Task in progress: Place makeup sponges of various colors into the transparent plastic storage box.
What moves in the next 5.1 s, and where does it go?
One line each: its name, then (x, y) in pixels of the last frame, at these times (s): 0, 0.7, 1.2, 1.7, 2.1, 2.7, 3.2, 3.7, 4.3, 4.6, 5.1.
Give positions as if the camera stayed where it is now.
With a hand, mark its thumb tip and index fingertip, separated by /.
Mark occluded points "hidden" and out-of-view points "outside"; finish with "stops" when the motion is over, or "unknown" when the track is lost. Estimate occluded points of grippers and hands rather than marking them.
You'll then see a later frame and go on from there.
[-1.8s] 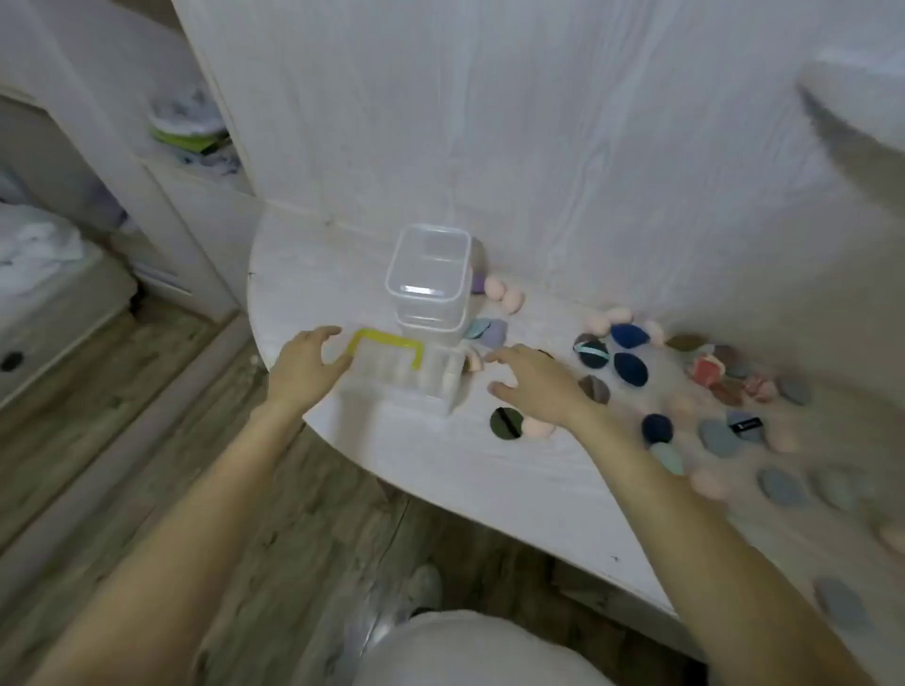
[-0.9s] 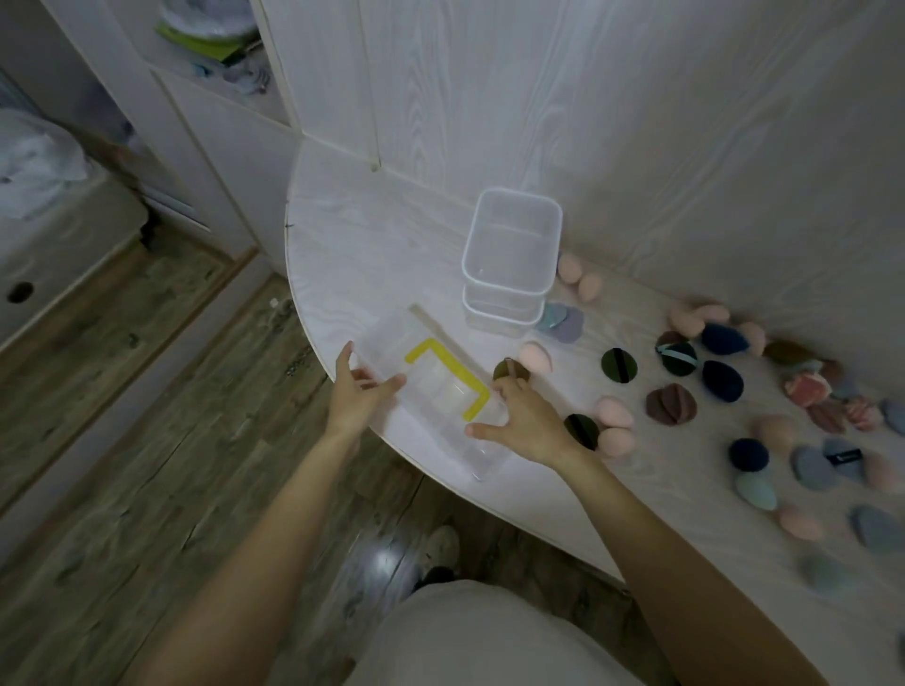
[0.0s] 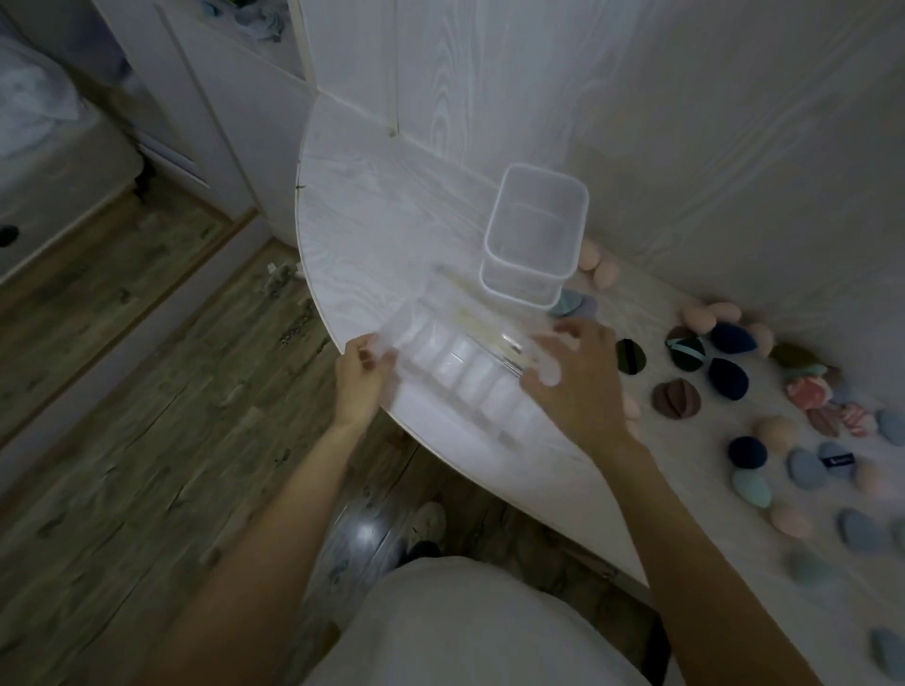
clear compartment box with yellow handle: (452, 365) (405, 351) (446, 351) (447, 348) (451, 347) (449, 351) (449, 351) (449, 351) (449, 351) (449, 351) (461, 347)
dark green round puff with black strap: (583, 422) (583, 422) (583, 422) (583, 422) (583, 422) (583, 422) (583, 422) (593, 419) (401, 407) (388, 410) (406, 422)
olive round puff: (521, 354) (521, 354) (521, 354) (521, 354) (521, 354) (558, 367) (581, 376) (636, 366) (487, 379) (475, 378) (447, 373)
left hand: (392, 343)/(380, 338) (315, 413)/(310, 401) (389, 416)/(366, 391) (453, 419)/(465, 389) (456, 407)/(473, 390) (457, 406)/(474, 388) (549, 419)/(553, 401) (592, 417)/(586, 408) (381, 414)/(394, 401) (374, 411)/(385, 403) (398, 432)/(411, 423)
right hand: (526, 373)/(535, 341) (469, 261)/(469, 251) (536, 302)/(520, 279) (559, 386)/(548, 354) (577, 377)/(574, 362) (581, 384)/(583, 372) (595, 394)/(605, 393) (658, 393)/(658, 380) (518, 404)/(527, 377) (496, 396)/(507, 367) (452, 390)/(462, 365)

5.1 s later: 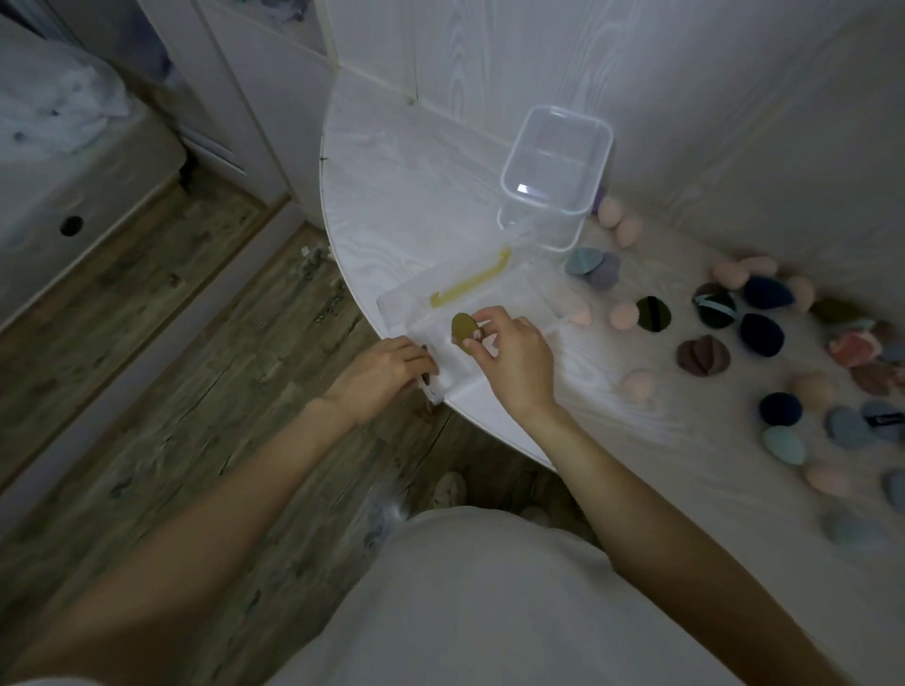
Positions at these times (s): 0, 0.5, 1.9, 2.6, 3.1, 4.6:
dark green round puff with black strap: (424, 373) (426, 385) hidden hidden hidden (447, 385)
olive round puff: (465, 331) (457, 343) (460, 356) stops
dark green round puff with black strap: (652, 314) (652, 314) (647, 317) (455, 359) (442, 384) hidden
left hand: (417, 383)/(429, 375) (417, 378)/(426, 382) (487, 407)/(462, 379) (460, 411)/(443, 395) (451, 407)/(438, 367) (595, 273)/(597, 261)
right hand: (466, 339)/(476, 316) (459, 353)/(464, 336) (655, 326)/(649, 317) (464, 375)/(468, 358) (455, 391)/(464, 384) (640, 219)/(632, 211)

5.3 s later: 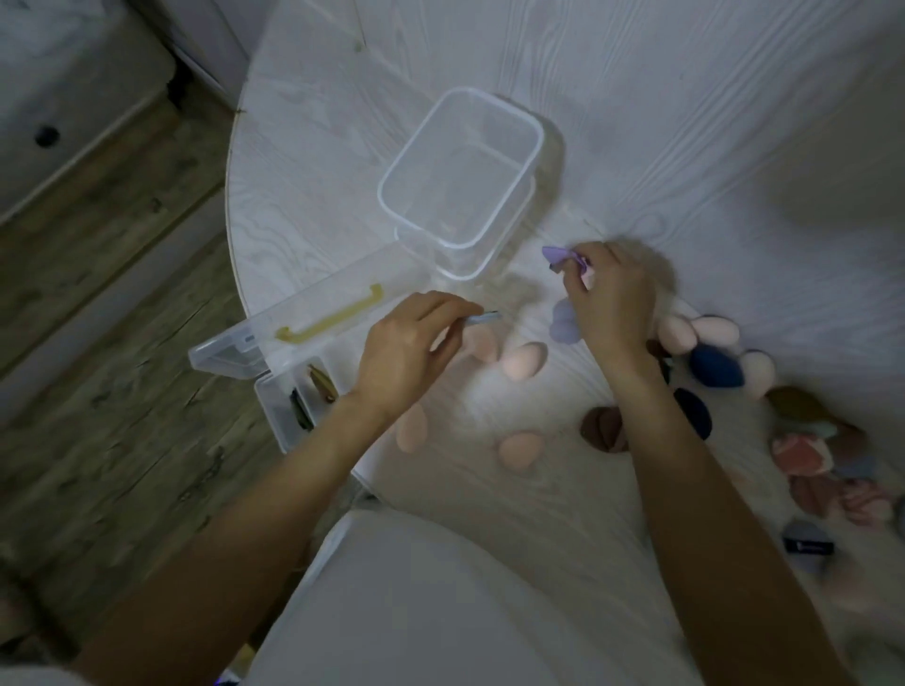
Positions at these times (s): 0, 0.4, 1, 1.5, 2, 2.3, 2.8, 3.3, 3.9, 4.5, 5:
small light blue puff: (481, 317) (360, 378) hidden hidden hidden (346, 370) (346, 370) (346, 370) (346, 370) hidden hidden
purple puff: (563, 257) (465, 376) (415, 401) (340, 409) (317, 384) (323, 389) (323, 392) (334, 404) stops
brown puff with strap: (600, 429) (600, 429) (600, 429) (600, 429) (600, 429) (600, 429) (600, 429) (600, 429) (603, 427) (417, 396) (380, 379)
brown puff with pink strap: (614, 429) (614, 429) (614, 429) (614, 429) (614, 429) (614, 429) (614, 429) (614, 429) (622, 438) (530, 429) (440, 387)
left hand: (455, 314)/(471, 305) (331, 369)/(348, 367) (318, 394)/(340, 388) (272, 420)/(293, 391) (287, 423)/(305, 400) (282, 425)/(307, 399) (291, 421)/(310, 396) (475, 433)/(497, 413) (599, 432)/(604, 404) (396, 388)/(403, 378) (376, 369)/(376, 376)
right hand: (575, 259)/(575, 264) (484, 384)/(479, 380) (433, 412)/(427, 405) (357, 411)/(358, 406) (318, 400)/(330, 403) (326, 408)/(331, 407) (331, 417)/(332, 407) (589, 503)/(587, 486) (640, 434)/(640, 418) (541, 444)/(552, 428) (453, 405)/(457, 400)

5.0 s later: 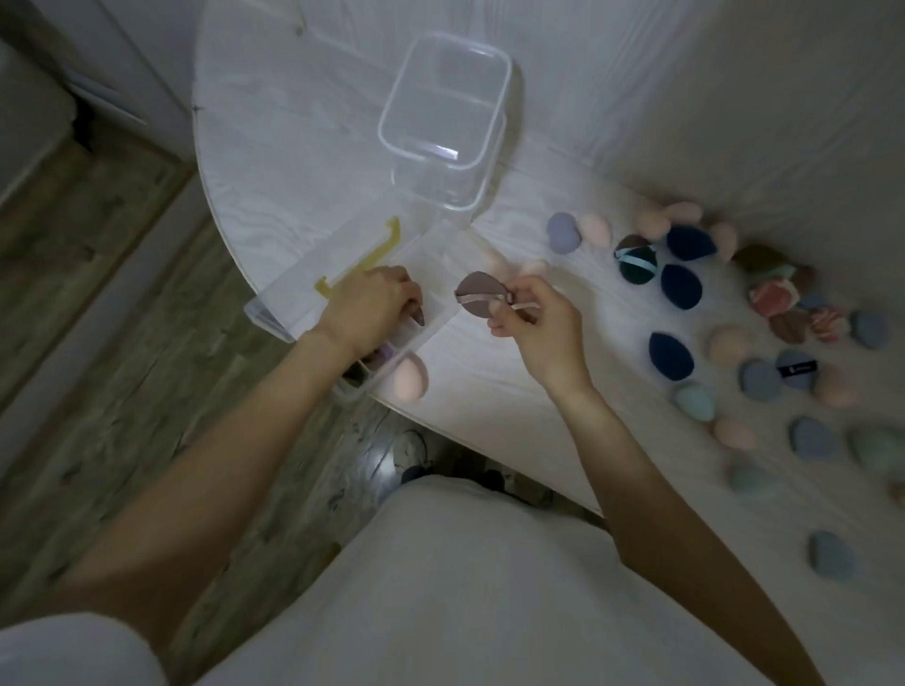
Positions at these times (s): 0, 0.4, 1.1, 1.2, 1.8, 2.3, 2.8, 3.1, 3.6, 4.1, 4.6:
brown puff with pink strap: (481, 294) (418, 288) hidden hidden hidden hidden hidden hidden hidden (418, 306) (418, 306)
taupe puff with light blue strap: (632, 245) (632, 245) (632, 245) (632, 245) (632, 246) (628, 257) (420, 280) (415, 303) (417, 307) (423, 300) (423, 300)
dark teal puff with light blue strap: (638, 263) (638, 263) (638, 263) (638, 263) (638, 263) (638, 263) (638, 263) (638, 263) (638, 263) (638, 263) (612, 291)
left hand: (410, 304)/(410, 313) (398, 317)/(407, 317) (400, 325)/(417, 312) (414, 317)/(415, 313) (432, 323)/(420, 317) (432, 324)/(420, 316) (406, 330)/(405, 319) (402, 334)/(410, 316) (405, 329)/(404, 310) (548, 307)/(557, 291) (597, 292)/(604, 282)
right hand: (498, 304)/(501, 297) (422, 291)/(432, 289) (520, 297)/(512, 291) (573, 286)/(566, 277) (619, 261)/(636, 253) (621, 261)/(648, 242) (433, 293)/(437, 286) (430, 304)/(437, 302) (431, 312)/(433, 309) (594, 335)/(584, 318) (756, 384)/(765, 357)

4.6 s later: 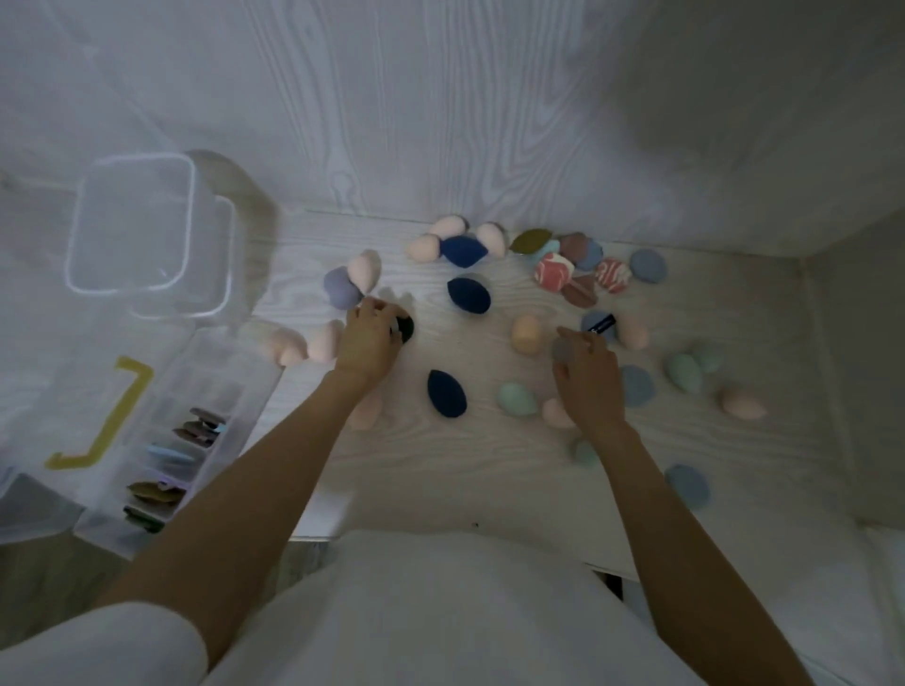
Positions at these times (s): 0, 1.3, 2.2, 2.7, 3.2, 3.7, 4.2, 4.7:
dark teal puff with light blue strap: (402, 328) (13, 596) hidden hidden (57, 565) (80, 566) (101, 554) hidden
gray-blue round puff: (564, 349) (246, 447) (206, 435) (166, 445) (173, 453) stops
left hand: (393, 332)/(399, 319) (68, 558)/(88, 530) (169, 487)/(174, 460) (155, 504)/(163, 475) (113, 544)/(106, 511) (120, 544)/(119, 527) (136, 532)/(129, 539) (133, 527)/(124, 536)
right hand: (563, 360)/(564, 331) (243, 444)/(234, 431) (200, 432)/(200, 420) (171, 458)/(171, 446) (184, 452)/(188, 444) (182, 451)/(187, 443) (178, 448)/(185, 442) (182, 455)/(179, 443)

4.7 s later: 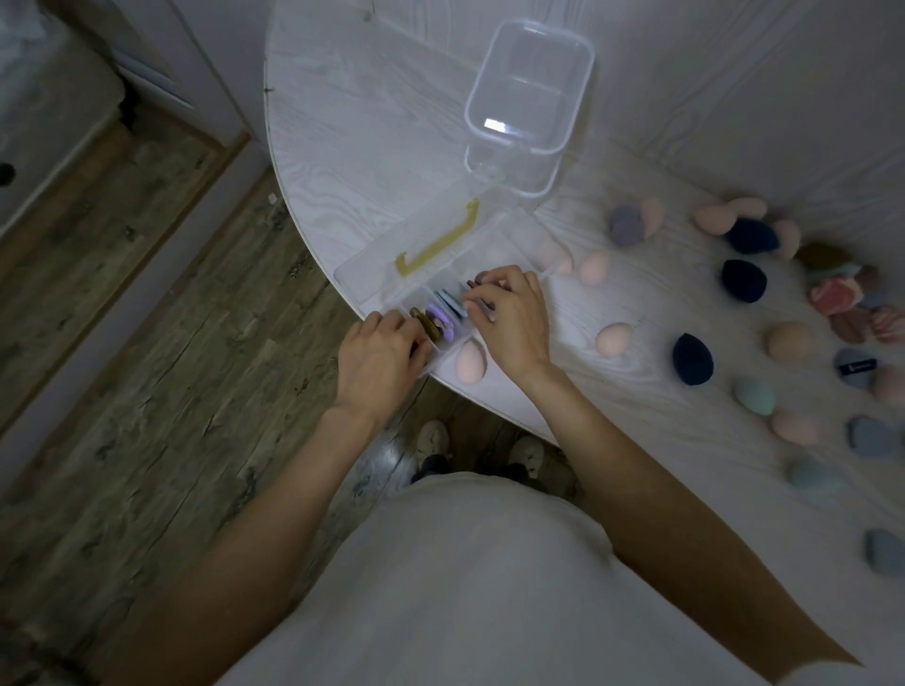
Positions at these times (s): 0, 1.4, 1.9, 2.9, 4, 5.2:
gray-blue puff with black strap: (855, 366) (863, 371) (704, 325) hidden (496, 267) (542, 265)
gray-blue teardrop puff: (885, 552) outside (785, 364) (574, 242) (499, 246) (547, 255)
left hand: (420, 347)/(409, 351) (864, 363)/(865, 337) (686, 323)/(693, 313) (492, 274)/(499, 279) (474, 273)/(479, 266) (577, 276)/(591, 248)
right hand: (470, 307)/(469, 296) (882, 499)/outside (769, 363)/(769, 345) (580, 255)/(576, 244) (507, 282)/(511, 281) (617, 284)/(610, 283)

